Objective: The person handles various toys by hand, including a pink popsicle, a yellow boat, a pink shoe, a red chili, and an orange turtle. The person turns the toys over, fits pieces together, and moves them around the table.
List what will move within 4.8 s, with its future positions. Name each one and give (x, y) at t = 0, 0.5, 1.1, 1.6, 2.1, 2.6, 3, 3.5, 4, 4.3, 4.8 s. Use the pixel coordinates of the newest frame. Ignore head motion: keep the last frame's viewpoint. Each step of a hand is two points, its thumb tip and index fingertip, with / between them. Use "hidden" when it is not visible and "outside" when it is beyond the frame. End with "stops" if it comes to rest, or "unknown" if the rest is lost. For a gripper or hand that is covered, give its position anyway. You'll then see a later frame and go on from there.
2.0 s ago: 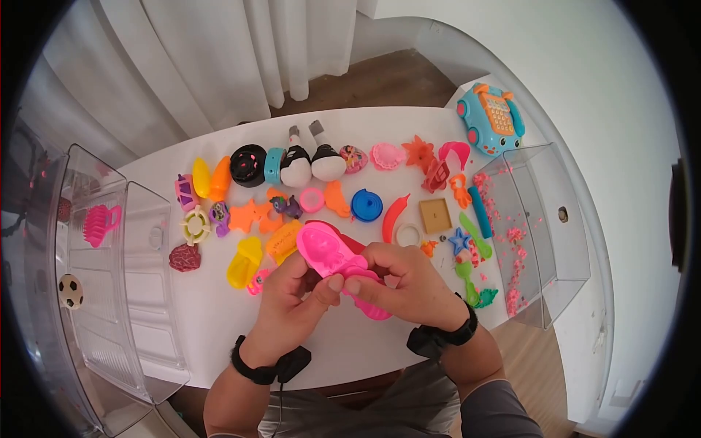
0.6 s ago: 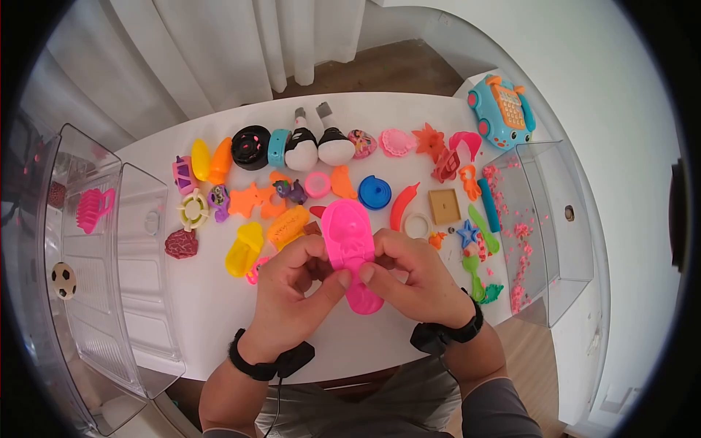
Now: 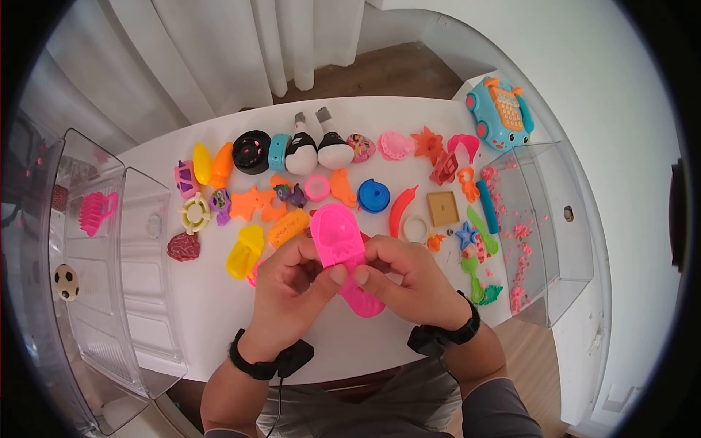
pink popsicle mold half: (336, 234) (320, 246) (344, 268) (343, 271) (342, 288) (343, 270) (346, 271) (363, 261) (356, 260) (355, 260) (341, 271)
pink swirled popsicle mold half: (361, 292) (368, 273) (360, 280) (360, 284) (364, 301) (362, 278) (363, 281) (377, 255) (367, 254) (365, 254) (356, 277)
left hand: (344, 273)/(340, 256) (310, 244)/(303, 222) (347, 283)/(352, 261) (355, 282)/(360, 265) (341, 271)/(343, 278) (338, 263)/(335, 264) (347, 272)/(340, 271) (371, 301)/(351, 263) (367, 298)/(347, 277) (365, 296)/(342, 281) (348, 287)/(335, 281)
right hand: (358, 276)/(359, 269) (370, 271)/(373, 256) (358, 272)/(371, 255) (354, 272)/(369, 257) (356, 286)/(356, 262) (341, 293)/(355, 250) (346, 288)/(356, 252) (359, 282)/(363, 237) (352, 274)/(357, 240) (351, 273)/(358, 239) (339, 319)/(344, 210)

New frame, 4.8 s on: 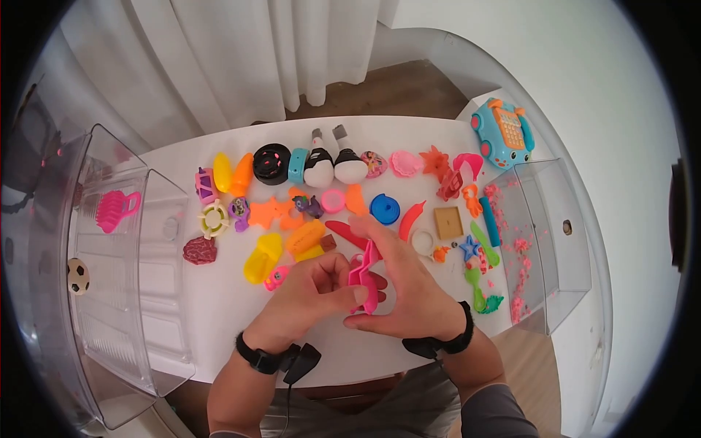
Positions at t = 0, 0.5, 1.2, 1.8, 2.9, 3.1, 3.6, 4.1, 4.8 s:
pink popsicle mold half: (357, 276) (356, 287) (352, 281) (348, 279) (359, 268) (357, 260) (350, 260) (356, 263) (347, 259)
left hand: (363, 290)/(350, 286) (356, 271)/(350, 272) (343, 260)/(367, 249) (343, 264)/(361, 247) (370, 289)/(357, 277) (372, 297)/(366, 273) (366, 296)/(377, 258) (367, 293)/(383, 266) (359, 301)/(380, 257)
right hand: (353, 321)/(362, 221) (352, 313)/(361, 228) (344, 314)/(363, 225) (346, 309)/(352, 237) (347, 307)/(370, 230) (349, 309)/(373, 225) (352, 312)/(366, 224) (353, 323)/(363, 226) (351, 325)/(363, 225)

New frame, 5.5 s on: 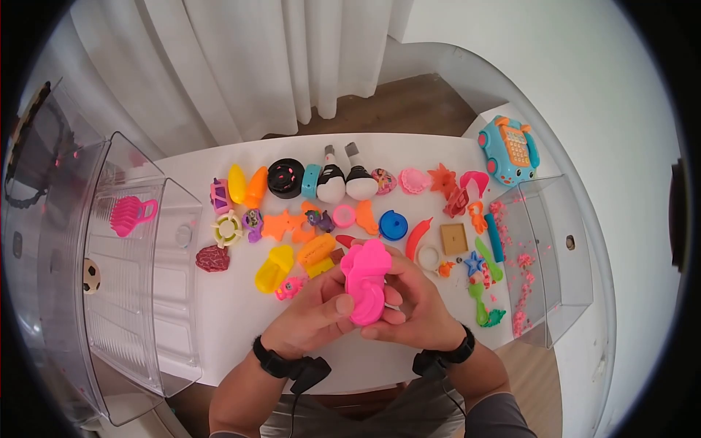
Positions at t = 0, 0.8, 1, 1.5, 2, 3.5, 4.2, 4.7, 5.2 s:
pink popsicle mold half: (349, 268) (373, 276) (364, 273) (369, 262) (374, 270) (370, 277) (350, 282) (366, 268) (361, 285)
pink swirled popsicle mold half: (368, 284) (421, 257) (415, 257) (385, 281) (384, 293) (400, 261) (377, 288) (369, 287) (372, 283)
left hand: (347, 297)/(384, 271) (355, 271)/(367, 271) (344, 266)/(361, 265) (344, 265)/(372, 257) (360, 292)/(386, 270) (345, 274)/(356, 260) (335, 256)/(353, 250) (348, 264)/(378, 264) (371, 291)/(374, 279)
right hand: (363, 337)/(363, 263) (431, 253)/(424, 245) (428, 250)/(420, 241) (390, 281)/(394, 264) (386, 297)/(390, 275) (409, 259)/(401, 255) (395, 277)/(394, 261) (383, 281)/(389, 261) (386, 280)/(388, 266)

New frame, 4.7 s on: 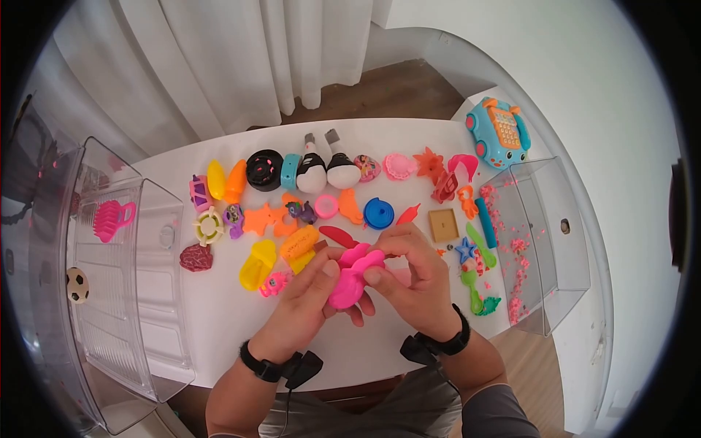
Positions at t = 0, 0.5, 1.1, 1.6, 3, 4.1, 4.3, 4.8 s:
pink popsicle mold half: (349, 261) (345, 280) (211, 260) (217, 253) (208, 262) stops
pink swirled popsicle mold half: (353, 281) (357, 277) (219, 255) (226, 249) (227, 278) stops
red plastic knife: (340, 237) (340, 237) (340, 237) (340, 237) (356, 244) (349, 246) stops
left hand: (329, 257)/(363, 256) (355, 286)/(358, 272) (217, 264)/(209, 251) (218, 259)/(211, 244) (292, 235)/(289, 230) (292, 230)/(293, 234) stops
right hand: (367, 274)/(373, 253) (370, 274)/(372, 258) (382, 250)/(386, 247) (380, 263)/(386, 250) (384, 259)/(389, 253) (406, 241)/(413, 226) (451, 214)/(462, 195) (439, 212)/(450, 186)

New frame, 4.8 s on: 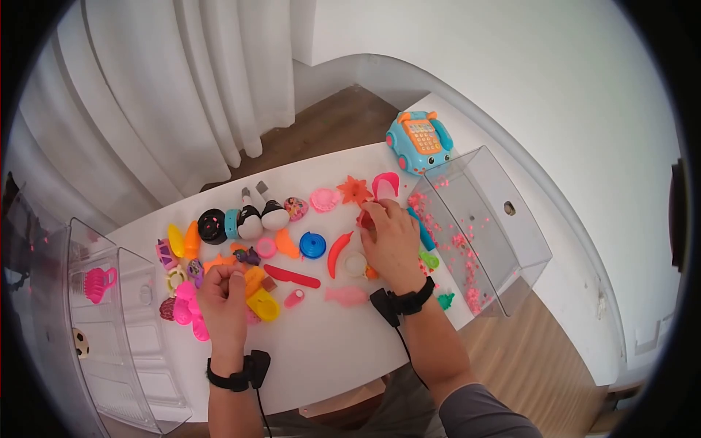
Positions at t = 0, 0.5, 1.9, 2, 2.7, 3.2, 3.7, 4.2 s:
red toy chili: (336, 252) (336, 252) (336, 252) (336, 252) (324, 250) (288, 268) stops
pale pink toy fish: (347, 295) (347, 295) (347, 295) (347, 295) (347, 295) (347, 295) (337, 291) (327, 248)
dark red toy mold: (366, 217) (379, 216) (324, 225) stops
right hand: (366, 231)/(369, 206) (380, 227)/(382, 215) (383, 220)/(383, 212) (382, 229)/(378, 221) (347, 256)/(341, 244) (316, 265)/(315, 252) (333, 293)/(349, 278) (342, 243)/(347, 237)

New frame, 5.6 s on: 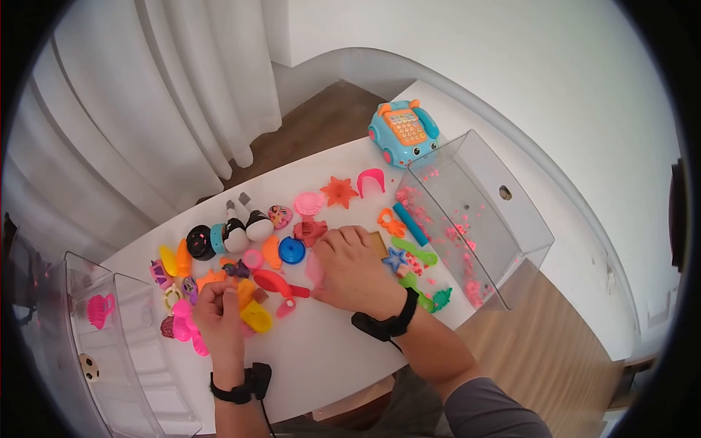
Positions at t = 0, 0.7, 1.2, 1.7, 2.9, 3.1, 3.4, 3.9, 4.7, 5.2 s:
pale pink toy fish: (314, 266) (355, 215) (331, 216) stops
translucent white round lid: (339, 268) (339, 268) (339, 268) (336, 267) (304, 274) stops
tan square toy biscuit: (378, 243) hidden hidden hidden (331, 262) (327, 266) (324, 266) (320, 261) stops
small orange toy turtle: (362, 275) (362, 275) (362, 275) hidden hidden hidden hidden (365, 276) (358, 247) (353, 232)
right hand: (320, 288)/(317, 248) (350, 242)/(360, 199) (340, 243)/(342, 201) (341, 279)/(339, 252) (335, 258)/(349, 237) (341, 249)/(352, 243) (338, 268)/(338, 265) (365, 273)/(374, 262) (351, 256)/(361, 246) (380, 224)/(382, 215)

